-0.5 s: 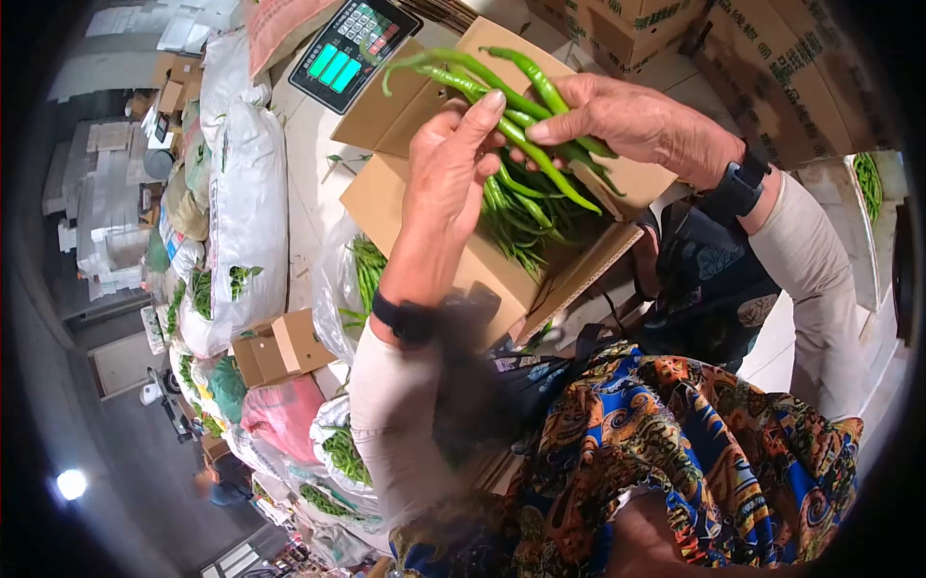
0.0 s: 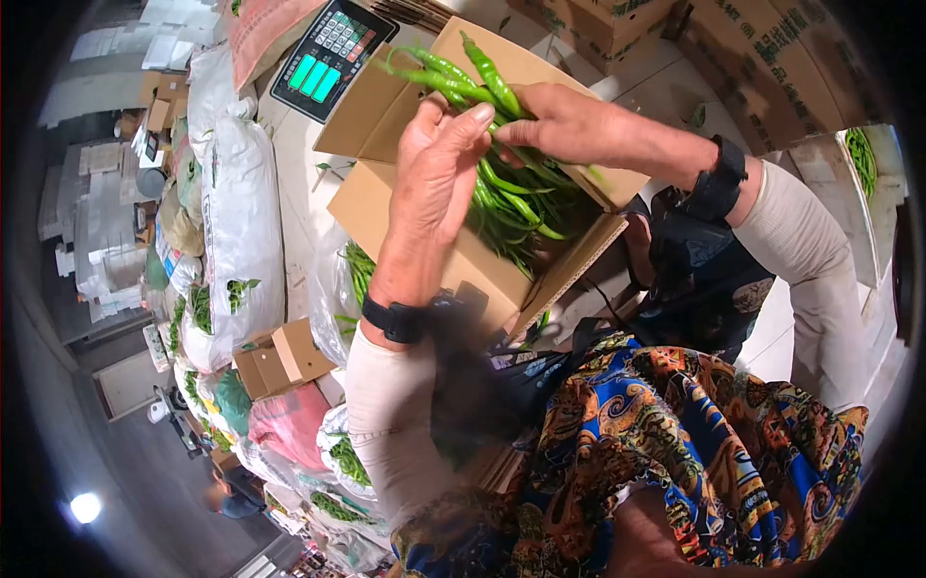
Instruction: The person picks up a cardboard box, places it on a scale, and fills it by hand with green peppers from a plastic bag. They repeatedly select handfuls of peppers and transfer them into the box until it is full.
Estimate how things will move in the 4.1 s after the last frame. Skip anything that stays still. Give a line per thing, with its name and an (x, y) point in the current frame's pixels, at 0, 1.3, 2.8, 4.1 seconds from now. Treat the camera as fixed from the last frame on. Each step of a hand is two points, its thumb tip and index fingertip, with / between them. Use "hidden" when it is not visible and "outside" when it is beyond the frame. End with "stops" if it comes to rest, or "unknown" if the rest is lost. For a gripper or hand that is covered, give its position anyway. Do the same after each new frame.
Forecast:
handful of long green peppers: (492, 108) (472, 198) (484, 202) (482, 199)
left hand: (480, 98)/(472, 92) (428, 169)/(416, 146) (452, 182)/(457, 174) (463, 162)/(446, 153)
right hand: (498, 142)/(490, 136) (542, 94)/(533, 85) (578, 185)/(553, 169) (582, 196)/(564, 183)

